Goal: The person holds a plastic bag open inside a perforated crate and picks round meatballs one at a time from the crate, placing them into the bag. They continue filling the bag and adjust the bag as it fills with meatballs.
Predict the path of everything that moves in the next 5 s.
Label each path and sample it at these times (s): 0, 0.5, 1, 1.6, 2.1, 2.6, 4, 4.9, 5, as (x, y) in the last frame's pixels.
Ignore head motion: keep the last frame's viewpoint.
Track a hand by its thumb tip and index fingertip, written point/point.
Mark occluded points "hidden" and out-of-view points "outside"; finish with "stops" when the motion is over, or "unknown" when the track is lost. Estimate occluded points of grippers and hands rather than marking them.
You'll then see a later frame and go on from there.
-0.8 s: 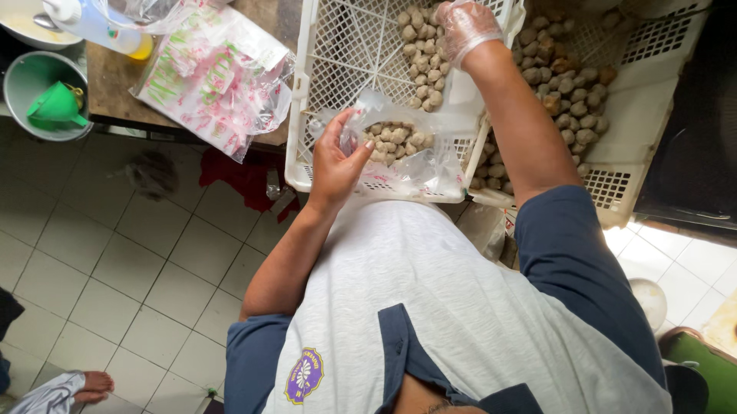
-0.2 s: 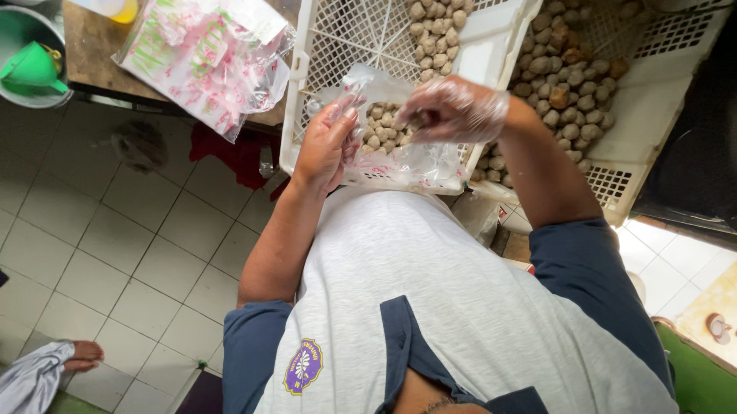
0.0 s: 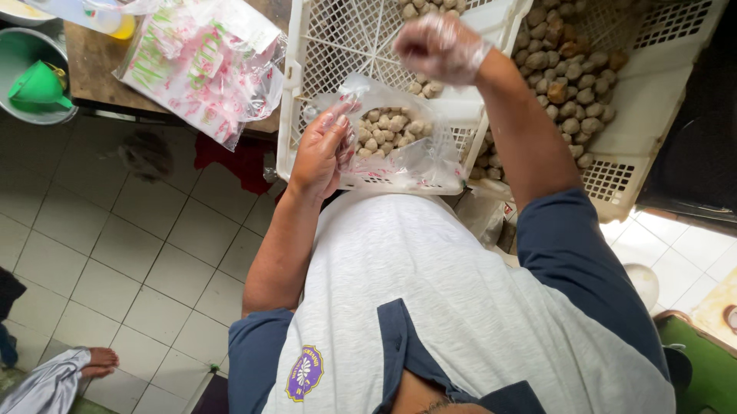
right hand: (395, 67)/(395, 69) (425, 51)/(427, 42) (415, 8)/outside (409, 82)/(403, 75) (412, 29)/(407, 13) outside/(457, 1) (421, 106)/(423, 105) (429, 56)/(427, 49) (433, 64)/(435, 57)

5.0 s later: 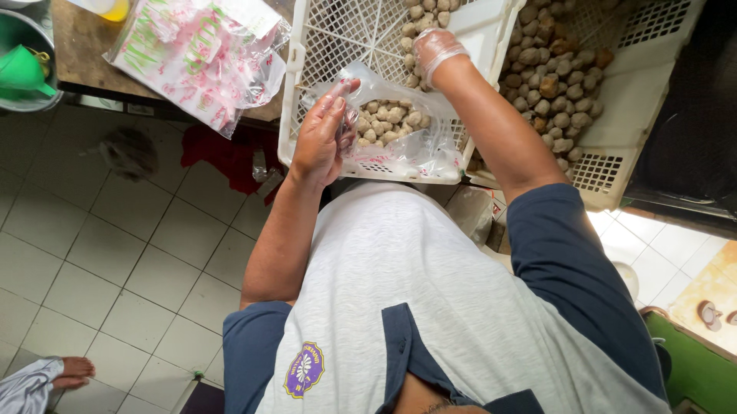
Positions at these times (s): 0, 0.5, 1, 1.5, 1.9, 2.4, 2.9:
left hand: (342, 101)/(357, 83) (343, 103)/(357, 85) (342, 104)/(355, 85) (344, 104)/(358, 86) (345, 106)/(352, 84) (354, 116)/(341, 77) (350, 106)/(342, 85)
right hand: (429, 58)/(431, 51) (406, 66)/(402, 64) (414, 66)/(410, 48) (407, 74)/(407, 69) (419, 32)/(421, 25) (404, 38)/(396, 26) (415, 50)/(412, 41)

